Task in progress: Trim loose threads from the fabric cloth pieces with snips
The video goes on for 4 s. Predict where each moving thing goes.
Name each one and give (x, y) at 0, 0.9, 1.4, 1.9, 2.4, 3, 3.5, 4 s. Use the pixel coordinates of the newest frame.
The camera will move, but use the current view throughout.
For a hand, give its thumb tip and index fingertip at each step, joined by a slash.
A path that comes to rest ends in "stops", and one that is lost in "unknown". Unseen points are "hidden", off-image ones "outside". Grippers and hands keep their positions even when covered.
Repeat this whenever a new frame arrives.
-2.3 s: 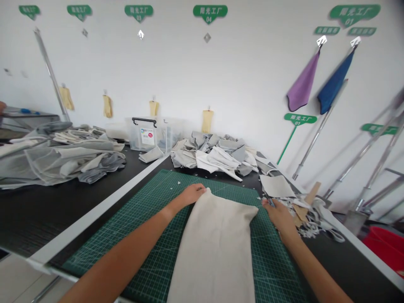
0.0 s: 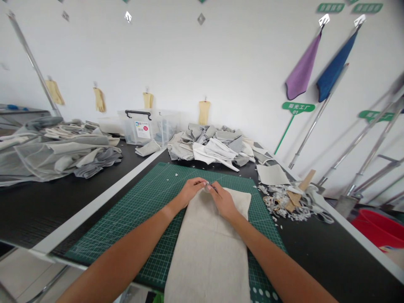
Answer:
large off-white cloth: (209, 251) (209, 249) (209, 249) (209, 249) (209, 251) (209, 251) (211, 248) (218, 239)
blue-handled thread snips: (211, 187) (211, 187) (212, 188) (212, 186) (211, 186) (215, 184) (222, 182) (246, 158)
left hand: (206, 183)/(208, 184) (206, 183)/(208, 184) (206, 184)/(208, 185) (207, 182)/(209, 185) (207, 184)/(209, 186) (208, 184)/(210, 185) (213, 188)/(211, 188) (218, 193)/(211, 196)
right hand: (211, 187)/(212, 193) (211, 187)/(213, 193) (211, 187)/(213, 193) (213, 186)/(214, 193) (211, 186)/(212, 193) (212, 184)/(214, 191) (216, 181)/(220, 190) (238, 158)/(243, 168)

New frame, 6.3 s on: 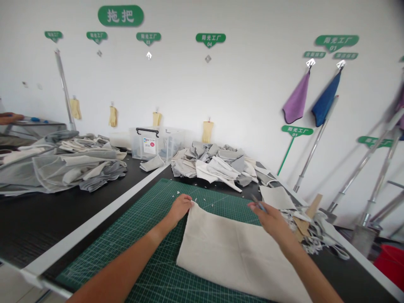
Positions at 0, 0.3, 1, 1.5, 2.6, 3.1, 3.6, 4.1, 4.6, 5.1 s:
large off-white cloth: (243, 252) (244, 254) (248, 260) stops
blue-handled thread snips: (259, 205) (211, 201) (206, 205) (207, 205) (205, 205) (202, 204) stops
left hand: (194, 204)/(194, 200) (195, 203)/(192, 202) (199, 207)/(195, 206) (199, 206)/(199, 205) (197, 203)/(199, 205) (197, 202)/(199, 203) (196, 203)/(198, 205) stops
right hand: (262, 206)/(261, 209) (207, 202)/(204, 202) (200, 206)/(198, 207) (200, 207)/(202, 210) (200, 204)/(203, 211) (202, 204)/(201, 209) (200, 207)/(200, 211) stops

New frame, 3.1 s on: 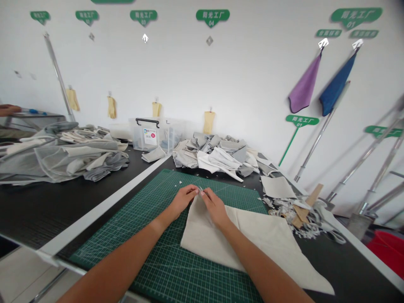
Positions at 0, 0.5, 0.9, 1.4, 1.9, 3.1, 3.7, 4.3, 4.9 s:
large off-white cloth: (249, 242) (249, 242) (249, 242) (249, 242) (249, 242) (241, 225) (229, 202) (226, 207) (237, 209)
blue-handled thread snips: (204, 193) (202, 193) (202, 194) (203, 195) (202, 194) (236, 168) (300, 146) (329, 142) (336, 142)
right hand: (204, 193)/(203, 198) (202, 195)/(202, 199) (202, 196)/(202, 200) (202, 196)/(201, 200) (203, 195)/(201, 201) (228, 169)/(229, 172) (285, 148)/(296, 158) (308, 144)/(316, 155) (314, 144)/(329, 159)

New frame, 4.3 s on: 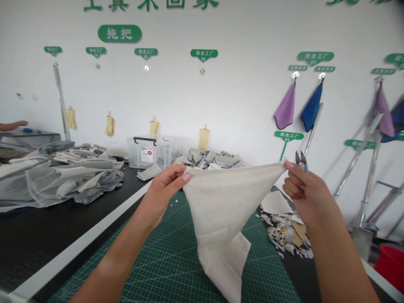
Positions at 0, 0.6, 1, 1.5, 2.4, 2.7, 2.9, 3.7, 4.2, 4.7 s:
large off-white cloth: (221, 227) (231, 228) (235, 228) (230, 228) (228, 242) (229, 241) (227, 240) (210, 235) (204, 237) (211, 233)
blue-handled thread snips: (302, 162) (308, 162) (308, 162) (308, 163) (247, 187) (240, 191) (235, 201) (224, 229) (218, 210) (233, 212)
left hand: (189, 175)/(190, 174) (191, 170)/(191, 170) (191, 170)/(193, 171) (187, 167)/(189, 168) (235, 191)/(228, 201) (228, 181)/(226, 191) (218, 170)/(217, 180) (201, 164)/(202, 173) (192, 162)/(193, 173) (166, 154)/(166, 161)
right hand: (287, 164)/(295, 174) (292, 164)/(306, 177) (293, 164)/(312, 180) (289, 166)/(292, 169) (236, 193)/(237, 195) (233, 201)/(236, 201) (231, 210)/(237, 211) (225, 249)/(223, 247) (212, 220)/(216, 227) (227, 231)/(229, 230)

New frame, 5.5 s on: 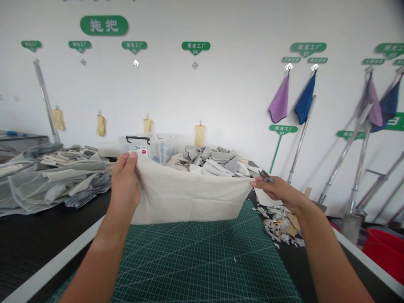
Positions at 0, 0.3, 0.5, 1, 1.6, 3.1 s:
large off-white cloth: (191, 198) (203, 204) (204, 212) (208, 195) (211, 213) (211, 188)
blue-handled thread snips: (266, 177) (271, 171) (265, 174) (280, 170) (275, 171) (294, 167)
left hand: (136, 154)/(138, 157) (157, 159)/(160, 159) (165, 160)/(170, 161) (162, 160)/(165, 161) (169, 166)/(172, 168) (151, 164)/(151, 163)
right hand: (253, 183)/(258, 185) (258, 174)/(266, 179) (254, 175)/(267, 184) (263, 169)/(270, 175) (260, 172)/(273, 181) (274, 165)/(273, 165)

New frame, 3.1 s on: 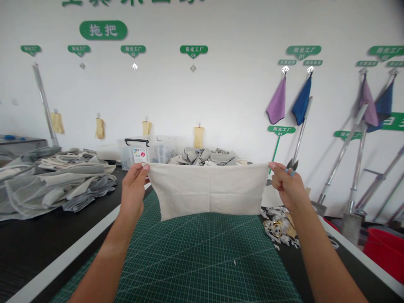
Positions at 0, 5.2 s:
blue-handled thread snips: (291, 167) (230, 219)
left hand: (149, 166)/(150, 166) (149, 187)/(148, 181)
right hand: (272, 165)/(271, 166) (223, 216)/(226, 226)

